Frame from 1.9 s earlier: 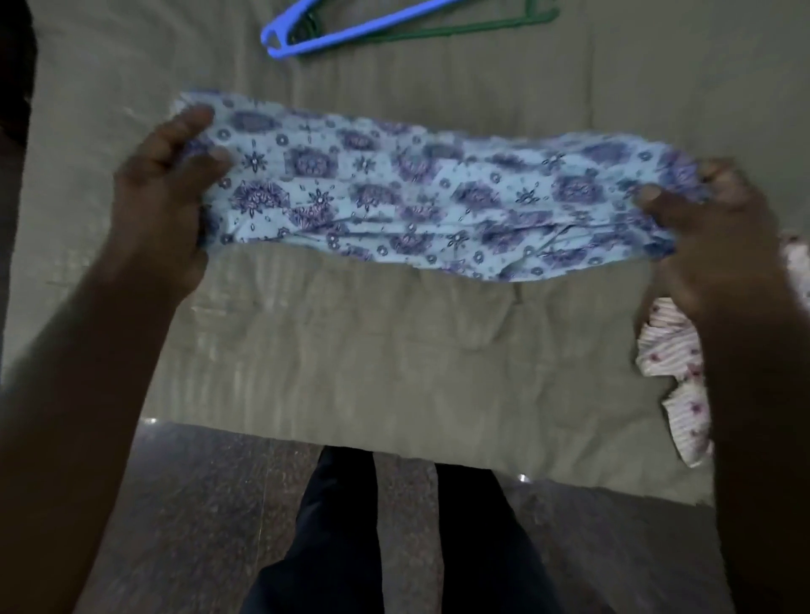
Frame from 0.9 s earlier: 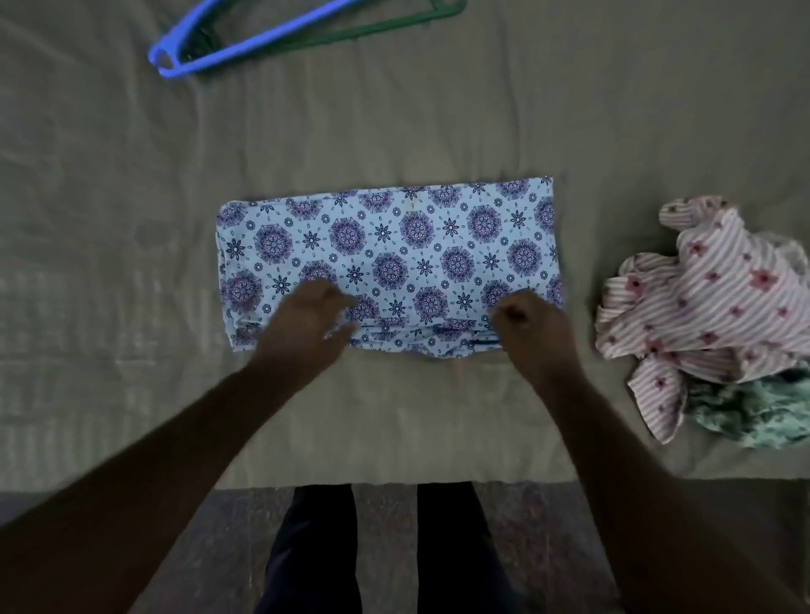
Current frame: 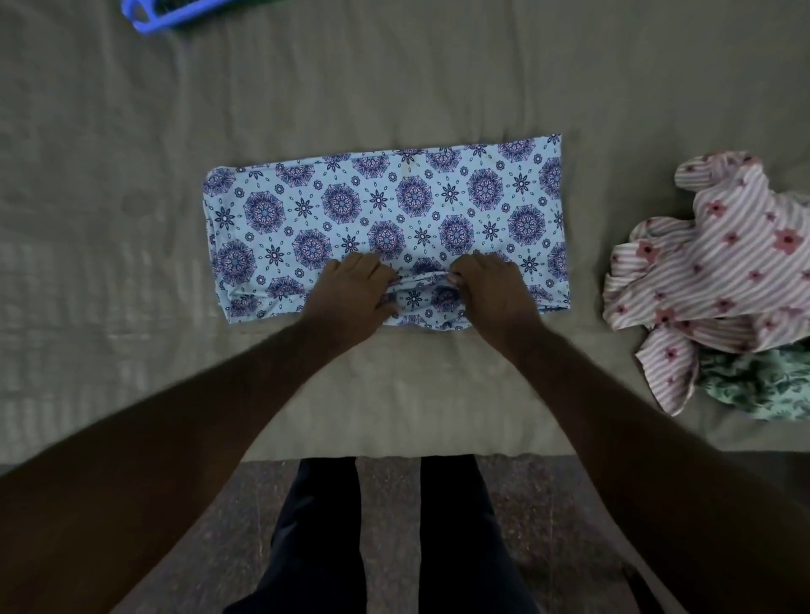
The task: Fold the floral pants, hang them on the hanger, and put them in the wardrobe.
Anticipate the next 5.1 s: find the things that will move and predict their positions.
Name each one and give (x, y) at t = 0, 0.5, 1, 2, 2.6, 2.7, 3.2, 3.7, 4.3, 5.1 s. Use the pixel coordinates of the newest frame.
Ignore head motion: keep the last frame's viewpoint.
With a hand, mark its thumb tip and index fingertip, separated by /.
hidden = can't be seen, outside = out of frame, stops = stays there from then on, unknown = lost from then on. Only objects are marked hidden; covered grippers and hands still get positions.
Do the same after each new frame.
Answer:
light blue pants with purple floral print: (386, 234) (387, 237) (383, 241) (386, 244) (384, 244) (387, 244) (421, 235) stops
blue plastic hanger: (171, 13) (171, 13) (171, 13) (171, 13) (171, 13) (171, 13) (171, 13) outside outside outside
left hand: (392, 304)/(381, 280) (298, 304)/(308, 296) (328, 200)/(304, 151) (337, 292)/(320, 227) (290, 251)/(265, 200) (284, 251)/(259, 200) (257, 234)/(249, 198) (188, 73)/(192, 48) (204, 142)/(160, 128) (222, 260)/(215, 271)
right hand: (462, 275)/(459, 280) (464, 310)/(459, 299) (445, 187)/(462, 140) (502, 220)/(533, 183) (450, 209)/(472, 168) (508, 201)/(539, 165) (307, 253)/(342, 155) (310, 257)/(339, 151) (306, 256)/(336, 151) (303, 258)/(339, 161)

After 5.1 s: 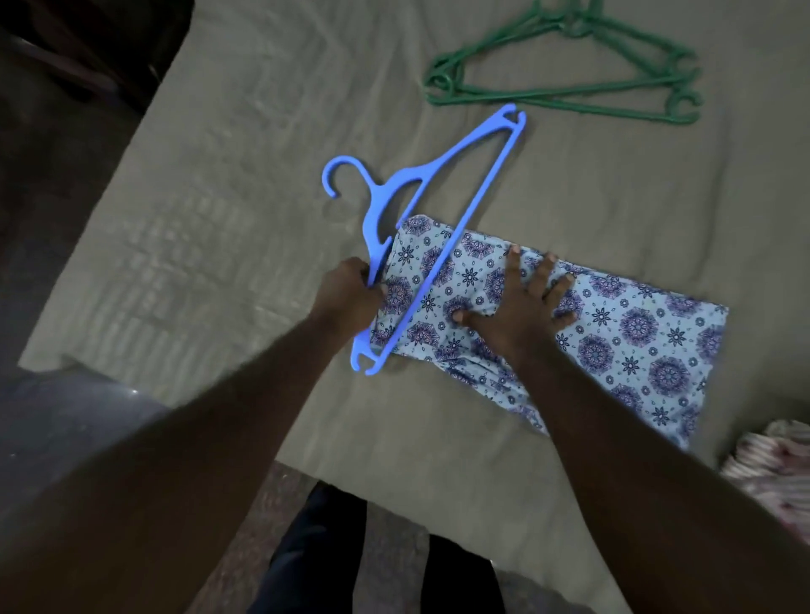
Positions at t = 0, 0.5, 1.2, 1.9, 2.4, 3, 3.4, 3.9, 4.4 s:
light blue pants with purple floral print: (567, 344) (542, 336) (554, 333) (590, 344) (602, 355) (607, 359) (624, 361) stops
blue plastic hanger: (411, 222) (392, 247) (399, 244) (498, 279) (515, 300) (521, 307) (519, 306) (514, 319) (519, 314)
left hand: (383, 286)/(373, 292) (377, 332)/(388, 326) (392, 311)/(397, 314) (488, 360)/(489, 363) (489, 379)/(487, 381) (498, 389)/(493, 391) (501, 380)/(492, 392) (561, 276)/(565, 273) (570, 272)/(569, 268)
right hand: (449, 313)/(518, 246) (376, 303)/(404, 294) (418, 304)/(427, 285) (601, 340)/(608, 341) (653, 377)/(657, 377) (703, 390)/(749, 388) (538, 356)/(554, 322) (533, 413)/(541, 398) (541, 409)/(531, 416)

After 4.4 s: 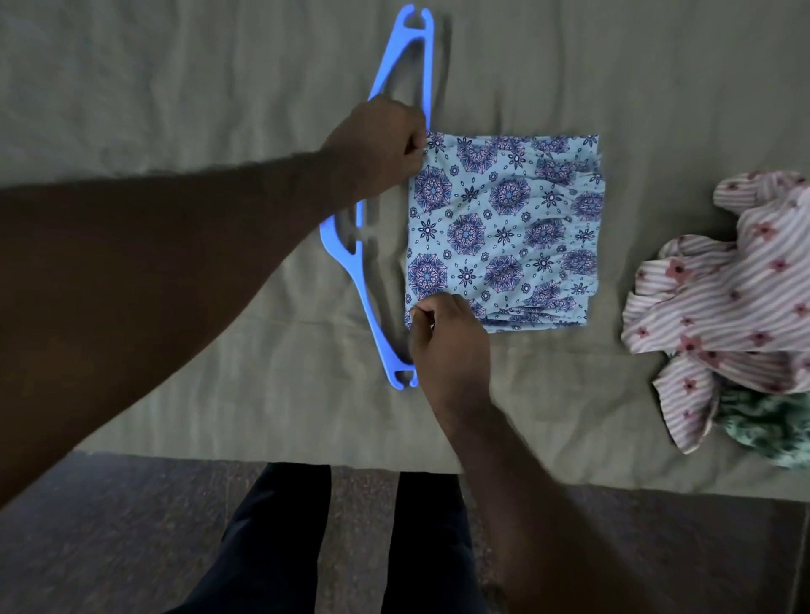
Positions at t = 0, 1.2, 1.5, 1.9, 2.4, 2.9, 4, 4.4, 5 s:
light blue pants with purple floral print: (504, 232) (500, 236) (497, 228) (495, 236) (492, 237) (485, 236) hidden hidden hidden
left hand: (412, 146)/(414, 143) (463, 257)/(445, 206) (454, 257)/(441, 205) (462, 259)/(441, 205) (472, 249)/(438, 188) (437, 226)/(408, 184) unknown
right hand: (422, 309)/(418, 320) (552, 161)/(594, 129) (455, 245)/(470, 203) (515, 233)/(556, 184) (508, 182)/(538, 135) (507, 204)/(545, 160) unknown

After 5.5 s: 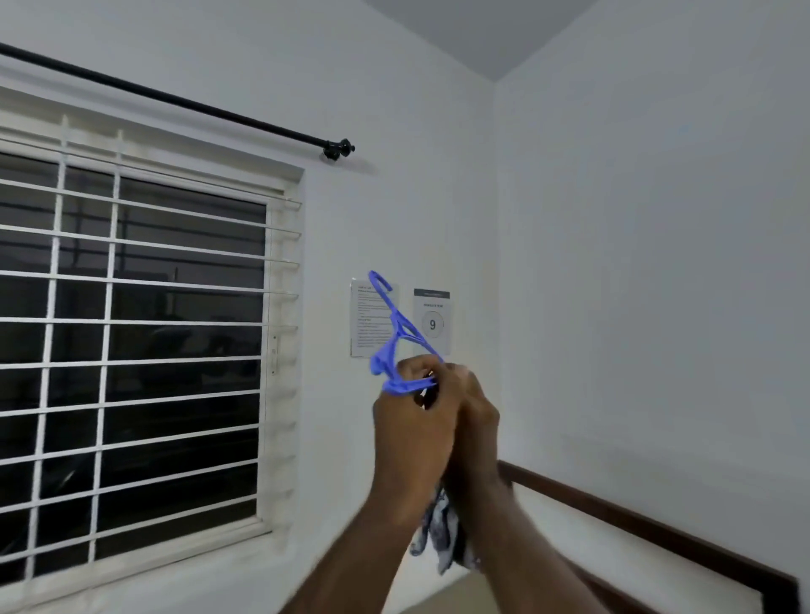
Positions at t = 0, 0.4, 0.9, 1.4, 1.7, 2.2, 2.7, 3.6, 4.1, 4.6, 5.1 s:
light blue pants with purple floral print: (440, 525) (428, 489) (409, 611) outside hidden hidden hidden hidden hidden hidden hidden
blue plastic hanger: (408, 339) (412, 342) (392, 428) outside hidden hidden hidden hidden hidden hidden hidden
left hand: (451, 368)/(448, 362) (386, 380)/(396, 363) (303, 460)/(324, 444) outside outside unknown
right hand: (422, 396)/(412, 375) (411, 423)/(418, 383) (481, 480)/(474, 482) outside unknown

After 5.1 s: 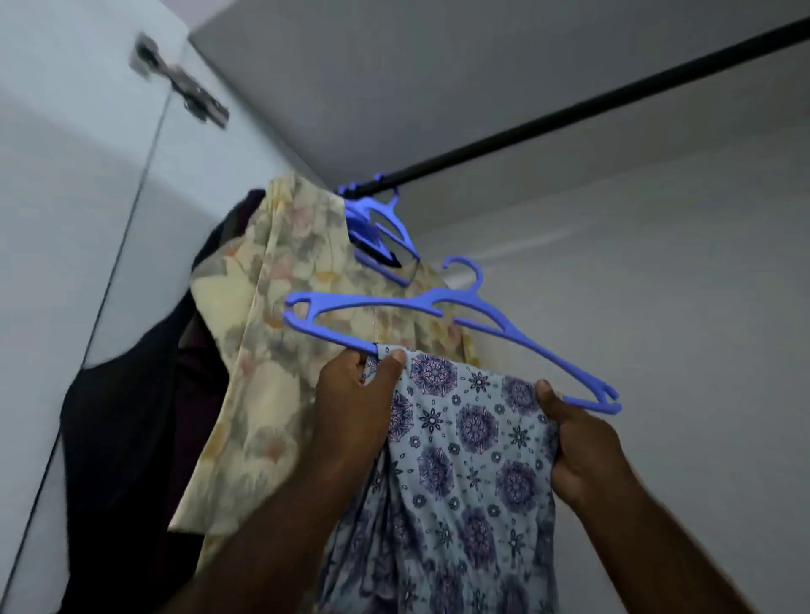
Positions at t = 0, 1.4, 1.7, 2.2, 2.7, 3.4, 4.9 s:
light blue pants with purple floral print: (456, 487) (385, 327) (375, 331) (364, 339) (368, 312) (374, 323) (371, 337)
blue plastic hanger: (456, 319) (378, 215) (373, 216) (342, 220) (369, 232) stops
left hand: (399, 347)/(401, 366) (364, 222)/(355, 236) (354, 228)/(348, 240) (335, 240)/(330, 245) (347, 296)/(320, 283) (332, 392)/(367, 341) (367, 286)/(368, 246)
right hand: (529, 388)/(518, 394) (428, 268)/(438, 284) (405, 244)/(404, 218) (370, 233)/(368, 202) (413, 320)/(415, 332) (377, 400)/(384, 347) (394, 289)/(395, 319)

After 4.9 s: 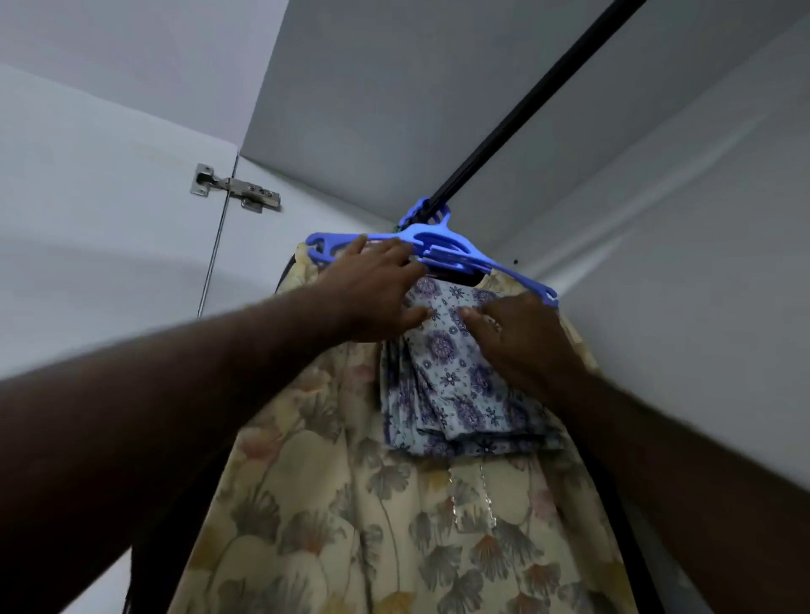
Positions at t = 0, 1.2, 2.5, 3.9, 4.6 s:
left hand: (429, 309)/(425, 264) (447, 434)/(457, 415) (399, 448)/(428, 394) unknown
right hand: (464, 303)/(483, 338) (514, 441)/(506, 401) (503, 401)/(511, 406) unknown

